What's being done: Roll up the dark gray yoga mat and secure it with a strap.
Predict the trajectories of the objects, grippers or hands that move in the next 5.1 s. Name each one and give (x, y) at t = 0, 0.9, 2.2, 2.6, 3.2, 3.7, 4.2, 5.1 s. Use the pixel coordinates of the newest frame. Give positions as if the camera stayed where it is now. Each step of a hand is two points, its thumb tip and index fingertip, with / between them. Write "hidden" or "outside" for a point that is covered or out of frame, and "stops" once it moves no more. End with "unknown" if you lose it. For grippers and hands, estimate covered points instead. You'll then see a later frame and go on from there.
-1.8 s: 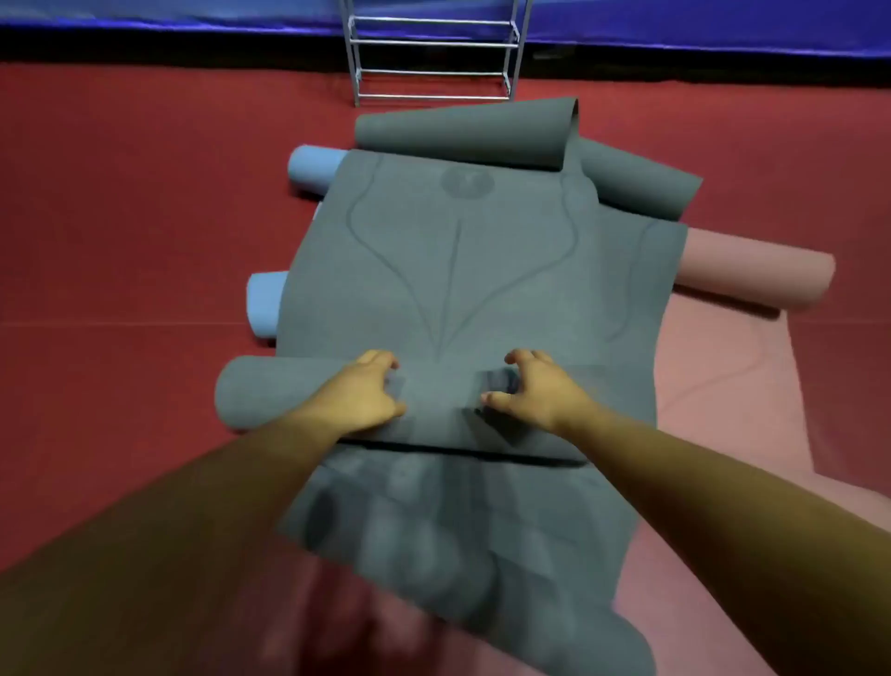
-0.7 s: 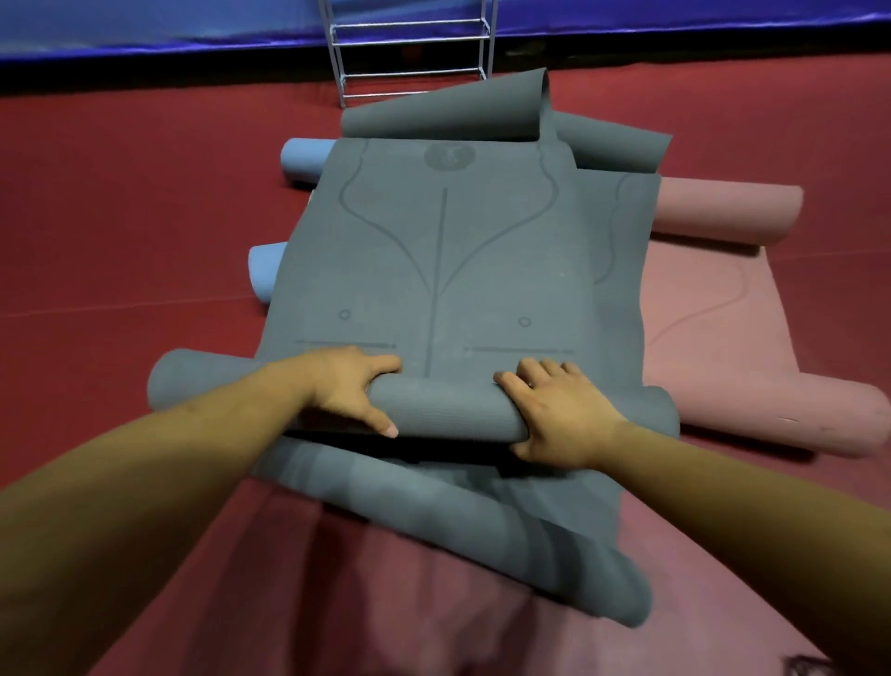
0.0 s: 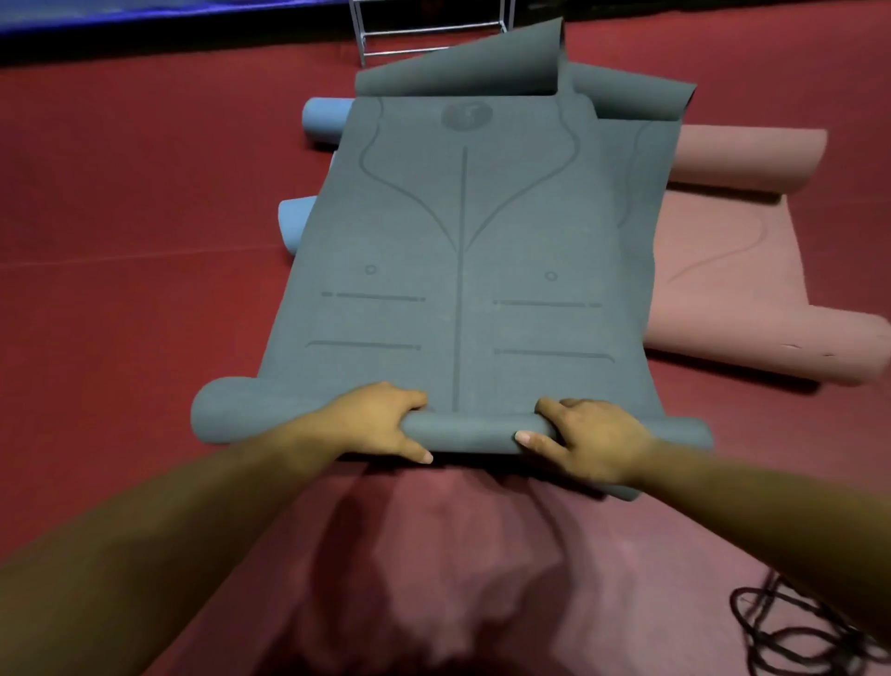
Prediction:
dark gray yoga mat: (459, 286) (455, 317) (456, 323) (455, 331) (453, 333) stops
left hand: (432, 460)/(413, 424) (380, 501)/(374, 451) (367, 520)/(389, 454) (357, 526)/(384, 478) (377, 527)/(409, 475) (383, 510)/(411, 454) (381, 523)/(401, 432) (387, 500)/(418, 439)
right hand: (522, 442)/(551, 424) (530, 455)/(572, 471) (524, 514)/(525, 473) (527, 526)/(511, 472) (512, 536)/(499, 466) (501, 508)/(496, 453) (505, 514)/(491, 469) (504, 505)/(484, 430)

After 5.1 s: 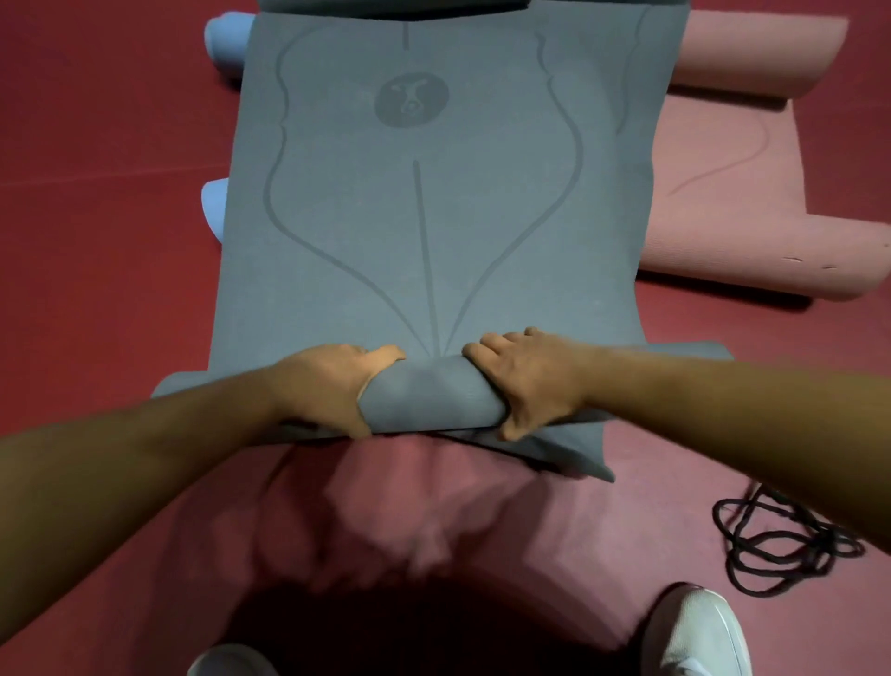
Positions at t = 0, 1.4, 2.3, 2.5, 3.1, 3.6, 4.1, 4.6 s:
dark gray yoga mat: (429, 251) (429, 263) (422, 257) (421, 253) (421, 260) (416, 277) (421, 311) (424, 311)
left hand: (372, 436)/(402, 371) (387, 456)/(416, 386) (391, 459)/(387, 350) (380, 448)/(379, 366) (371, 479)/(372, 374) (373, 467)/(396, 401) (365, 480)/(397, 405) (377, 475)/(401, 391)
right hand: (498, 435)/(474, 358) (490, 453)/(461, 369) (487, 435)/(466, 383) (474, 425)/(458, 354) (506, 440)/(470, 403) (511, 465)/(474, 383) (509, 473)/(477, 433) (512, 489)/(471, 414)

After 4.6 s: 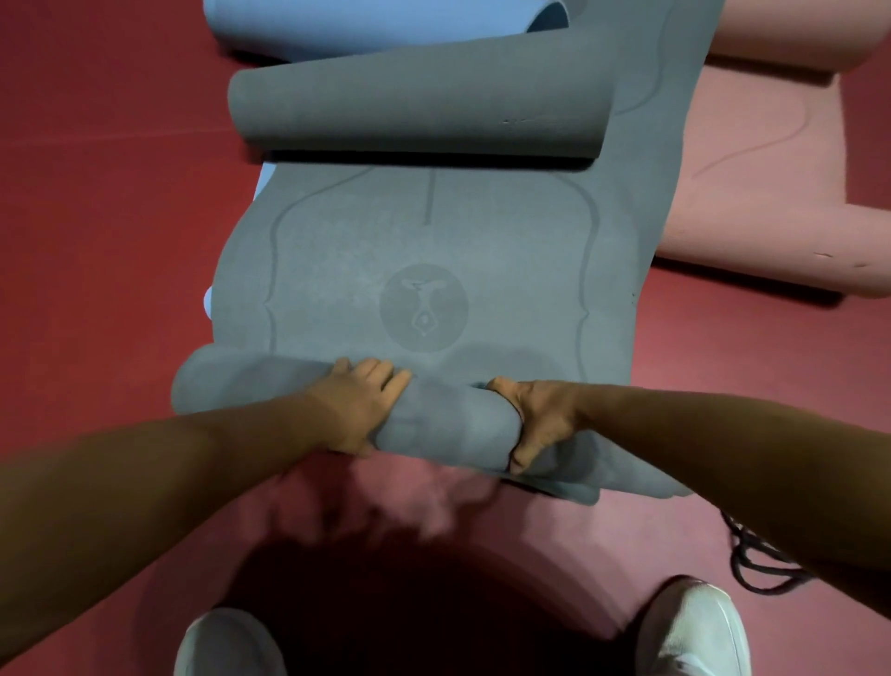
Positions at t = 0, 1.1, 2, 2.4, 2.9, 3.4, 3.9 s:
dark gray yoga mat: (432, 286) (439, 248) (447, 301) (447, 304) (447, 284) (460, 292) (480, 342)
left hand: (377, 452)/(405, 368) (419, 373)/(394, 322) (390, 431)/(424, 358) (423, 388)/(430, 338) (434, 375)/(442, 297) (418, 378)/(443, 288) (429, 414)/(449, 333)
right hand: (514, 473)/(476, 394) (482, 381)/(504, 338) (512, 467)/(496, 386) (521, 419)/(503, 349) (520, 405)/(531, 342) (525, 405)/(533, 340) (540, 451)/(530, 383)

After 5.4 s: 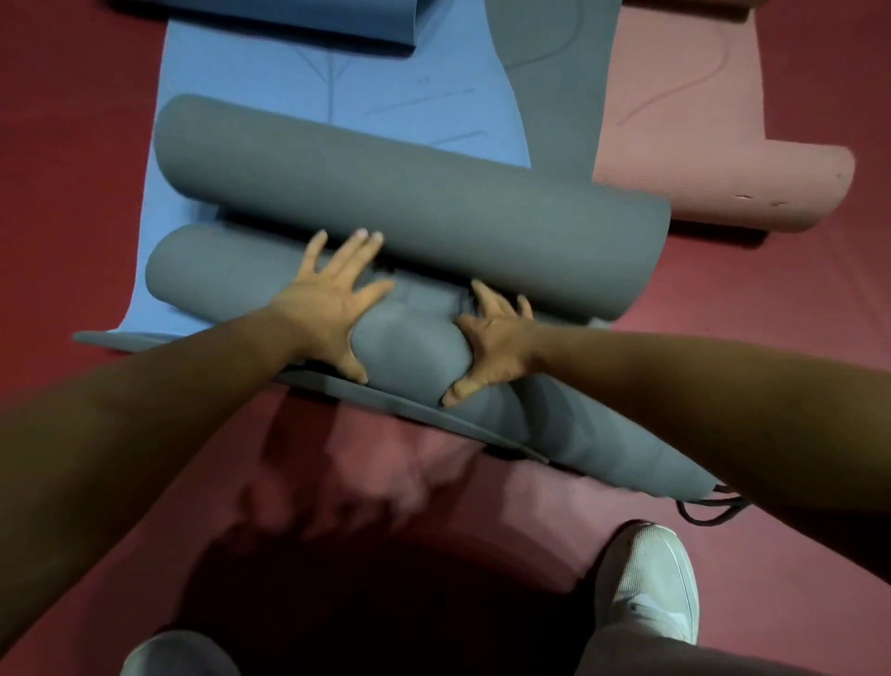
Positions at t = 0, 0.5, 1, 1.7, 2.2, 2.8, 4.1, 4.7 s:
dark gray yoga mat: (418, 293) (430, 275) (430, 316) (432, 276) (440, 344) (455, 298) (452, 326) (480, 291)
left hand: (365, 379)/(384, 277) (366, 346)/(390, 254) (359, 379)/(397, 295) (403, 292)/(392, 249) (408, 354)/(387, 306) (391, 357)/(391, 256) (439, 239)/(420, 174) (435, 313)/(454, 230)
right hand: (448, 401)/(454, 324) (460, 331)/(461, 277) (457, 405)/(454, 322) (459, 364)/(478, 294) (471, 444)/(470, 354) (506, 331)/(505, 267) (471, 417)/(482, 346) (539, 293)/(552, 283)

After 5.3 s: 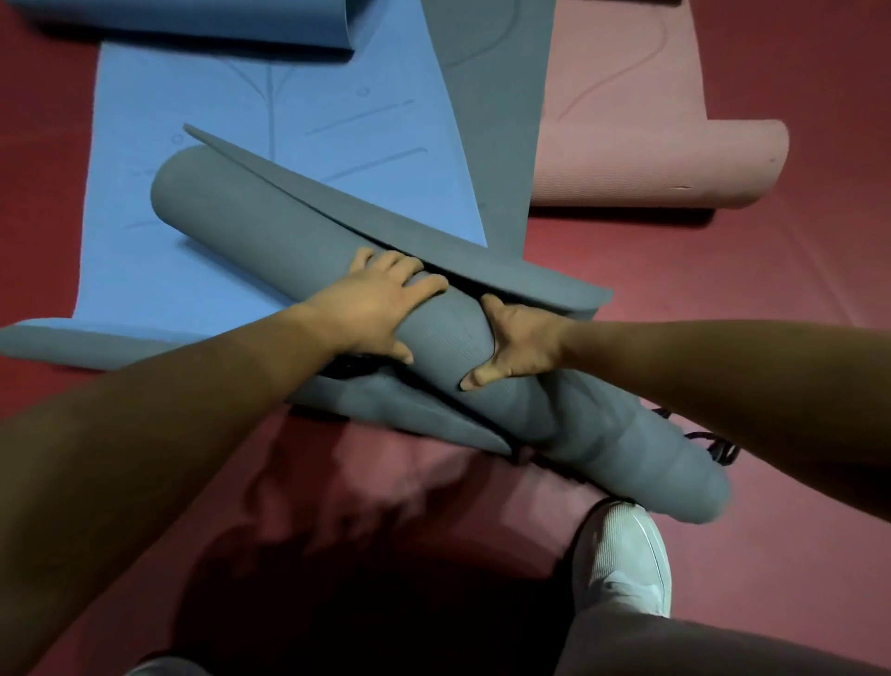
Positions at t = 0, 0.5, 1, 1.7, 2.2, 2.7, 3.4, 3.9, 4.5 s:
dark gray yoga mat: (439, 321) (455, 313) (452, 302) (445, 305) (453, 311) (458, 219) hidden hidden hidden
left hand: (413, 358)/(439, 275) (436, 324)/(454, 257) (440, 306)/(413, 273) (421, 324)/(427, 275) (431, 356)/(474, 257) (481, 286)/(464, 140) outside outside unknown
right hand: (466, 387)/(483, 320) (524, 290)/(533, 254) (503, 310)/(497, 282) (492, 380)/(517, 300) (491, 364)/(516, 299) (491, 256)/(522, 156) unknown

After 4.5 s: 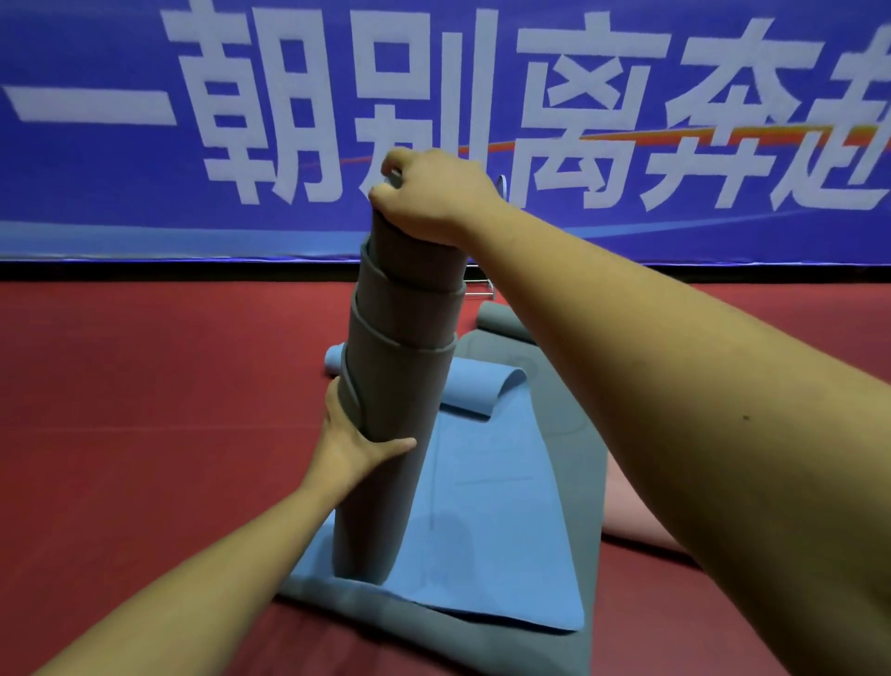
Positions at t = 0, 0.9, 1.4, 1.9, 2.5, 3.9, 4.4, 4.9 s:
dark gray yoga mat: (394, 383) (428, 413) (577, 477) (561, 485) (593, 485) (768, 551) (787, 556) (745, 535)
left hand: (412, 443)/(344, 377) (461, 403)/(390, 320) (610, 462)/(545, 371) (568, 417)/(524, 369) (563, 374)/(564, 398) outside/(830, 481) outside/(841, 485) (820, 539)/(733, 419)
right hand: (381, 180)/(390, 168) (387, 302)/(421, 243) (546, 325)/(568, 295) (529, 344)/(543, 309) (589, 348)/(608, 317) outside outside (862, 668)/outside

